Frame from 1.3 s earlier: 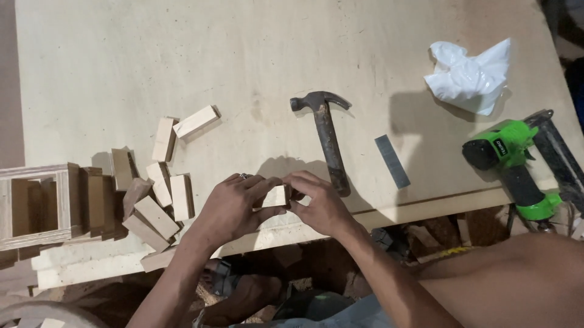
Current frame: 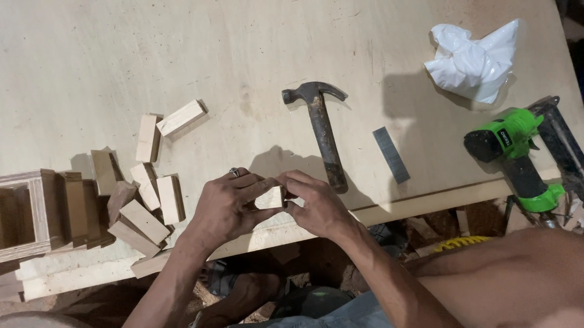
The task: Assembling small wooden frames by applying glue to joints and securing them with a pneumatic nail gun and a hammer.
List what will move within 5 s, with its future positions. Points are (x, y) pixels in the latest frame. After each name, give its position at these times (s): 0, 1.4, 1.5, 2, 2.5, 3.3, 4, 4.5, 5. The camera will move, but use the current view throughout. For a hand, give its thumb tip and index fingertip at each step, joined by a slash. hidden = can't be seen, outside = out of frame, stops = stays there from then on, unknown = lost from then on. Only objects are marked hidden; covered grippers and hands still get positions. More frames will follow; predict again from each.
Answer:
green pneumatic nail gun: (518, 155) (556, 128) (499, 140) (269, 202) (279, 201) (296, 180) (348, 149) (399, 108) (410, 139)
small wooden frame: (270, 198) (280, 195) (278, 194) (270, 200) (265, 205) (273, 200) (271, 197) (227, 192) (246, 178)
left hand: (279, 207)/(279, 186) (288, 209)/(282, 185) (286, 209)/(282, 184) (286, 214)/(259, 205) (280, 213)/(255, 206) (286, 211)/(268, 201) (284, 207)/(257, 207) (193, 174)/(209, 152) (241, 199)/(228, 177)
right hand: (281, 204)/(277, 194) (551, 148)/(570, 137) (522, 177)/(520, 153) (340, 226)/(349, 213) (344, 232)/(352, 228) (339, 214)/(350, 206) (372, 183)/(345, 144) (405, 131)/(417, 81) (314, 202)/(324, 141)

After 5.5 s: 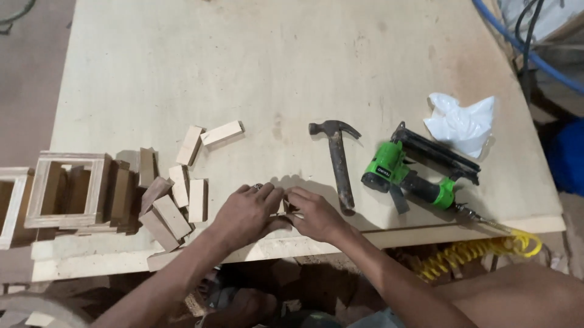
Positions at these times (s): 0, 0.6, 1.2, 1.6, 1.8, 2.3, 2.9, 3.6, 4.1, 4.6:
green pneumatic nail gun: (411, 171) (411, 171) (411, 171) (411, 171) (411, 171) (411, 171) (411, 171) (404, 168) (334, 190) (285, 188)
left hand: (291, 226)/(276, 200) (290, 215)/(281, 195) (282, 214)/(279, 193) (283, 213)/(277, 192) (284, 214)/(277, 194) (283, 212)/(276, 195) (283, 213)/(277, 195) (283, 214)/(273, 201) (289, 214)/(273, 201) (291, 213)/(280, 196)
right hand: (283, 216)/(284, 209) (294, 208)/(288, 209) (294, 205)/(286, 207) (294, 205)/(285, 206) (295, 205)/(285, 206) (291, 207)/(285, 206) (287, 206)/(288, 206) (414, 196)/(420, 160) (366, 218)/(365, 201) (323, 213)/(329, 212)

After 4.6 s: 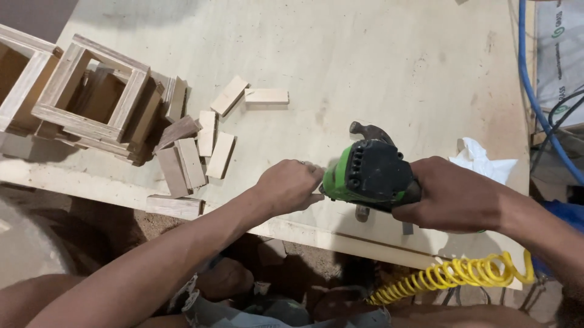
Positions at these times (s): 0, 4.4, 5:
green pneumatic nail gun: (370, 175) (458, 230) (484, 234)
white plastic glue bag: (481, 164) (481, 164) (470, 155)
small wooden frame: (315, 187) (84, 81) (84, 81)
small wooden block: (174, 207) hidden (195, 190)
left hand: (327, 199)/(319, 179) (188, 168)/(173, 137) (180, 199)/(199, 179)
right hand: (397, 211)/(402, 212) (465, 228)/(467, 212) (442, 173)/(495, 141)

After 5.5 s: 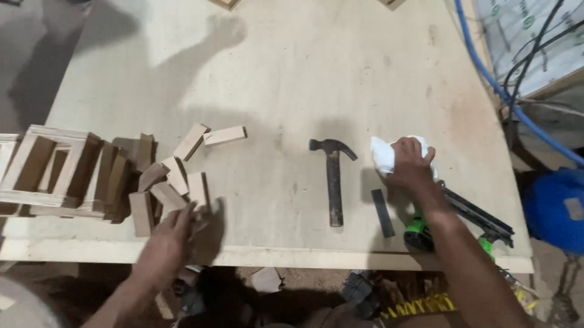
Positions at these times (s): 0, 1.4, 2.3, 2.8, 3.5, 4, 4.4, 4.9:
white plastic glue bag: (397, 155) (356, 267) (370, 271) (410, 158) (424, 162) stops
small wooden block: (190, 221) (282, 265) (288, 265) (272, 227) (306, 198) (294, 208) (303, 205) (316, 197)
small wooden block: (198, 190) (198, 190) (198, 190) (198, 190) (191, 189) (219, 201) (241, 218) (250, 204)
left hand: (191, 249)/(195, 203) (304, 277)/(307, 243) (308, 279)/(312, 245) (234, 206)/(291, 201) (220, 185)/(185, 181) (209, 189)/(223, 182) (226, 184)/(265, 190) (248, 193)/(262, 176)
right hand: (384, 174)/(393, 150) (329, 280)/(320, 256) (361, 277)/(349, 259) (393, 152)/(426, 162) (303, 190)/(298, 183) (297, 211)/(294, 190) (308, 210)/(302, 183) (320, 201)/(316, 177)

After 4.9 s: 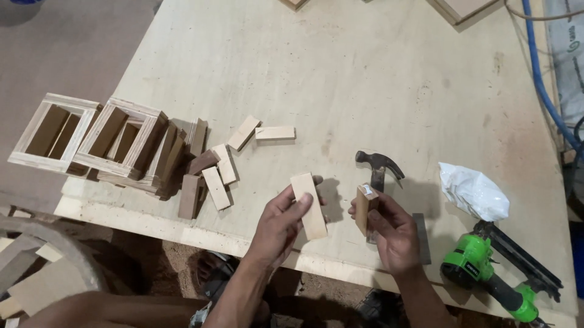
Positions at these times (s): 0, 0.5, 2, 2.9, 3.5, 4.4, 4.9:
green pneumatic nail gun: (491, 269) (491, 269) (491, 269) (491, 269) (491, 269) (488, 270) (422, 220)
small wooden block: (366, 210) (346, 210) (327, 213) (329, 213) (332, 213) hidden hidden
small wooden block: (309, 207) (296, 205) (324, 208) stops
left hand: (308, 195)/(319, 180) (291, 179)/(299, 174) (323, 220)/(326, 201) (320, 220)/(322, 202) (320, 221)/(322, 203) (323, 219)/(311, 210) (326, 220)/(314, 208)
right hand: (371, 214)/(368, 189) (342, 219)/(351, 193) (324, 219)/(325, 199) (326, 216)/(325, 199) (346, 227)/(350, 197) (483, 293)/(497, 255) (428, 257)/(415, 221)

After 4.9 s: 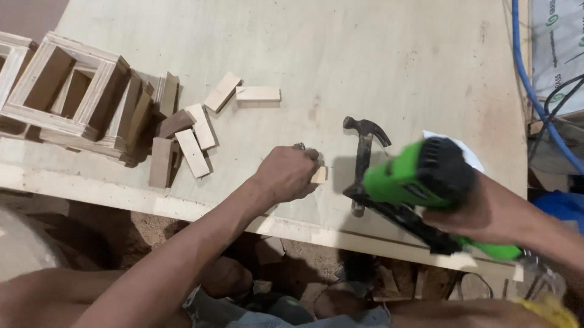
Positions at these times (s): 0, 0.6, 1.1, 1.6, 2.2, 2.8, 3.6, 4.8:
green pneumatic nail gun: (422, 185) (361, 163) (367, 157) (366, 153) (430, 200) (442, 220) stops
white plastic glue bag: (461, 149) (461, 149) (461, 149) (461, 149) (461, 149) (444, 150) (444, 149) (375, 209)
small wooden block: (318, 175) (318, 176) (318, 177) (320, 176) (266, 165) stops
small wooden block: (193, 153) (193, 153) (193, 153) (193, 153) (193, 153) (199, 145) (326, 174) hidden
left hand: (319, 187)/(305, 174) (319, 173)/(306, 180) (318, 176)/(309, 178) (317, 176)/(312, 177) (269, 138)/(257, 135) (205, 167)/(213, 158) (341, 179)/(342, 169) unknown
right hand: (425, 220)/(411, 186) (369, 193)/(386, 191) (373, 185)/(357, 170) (374, 181)/(366, 172) (431, 192)/(428, 202) (427, 166)/(462, 133) (448, 163)/(447, 138) (348, 210)/(358, 144)

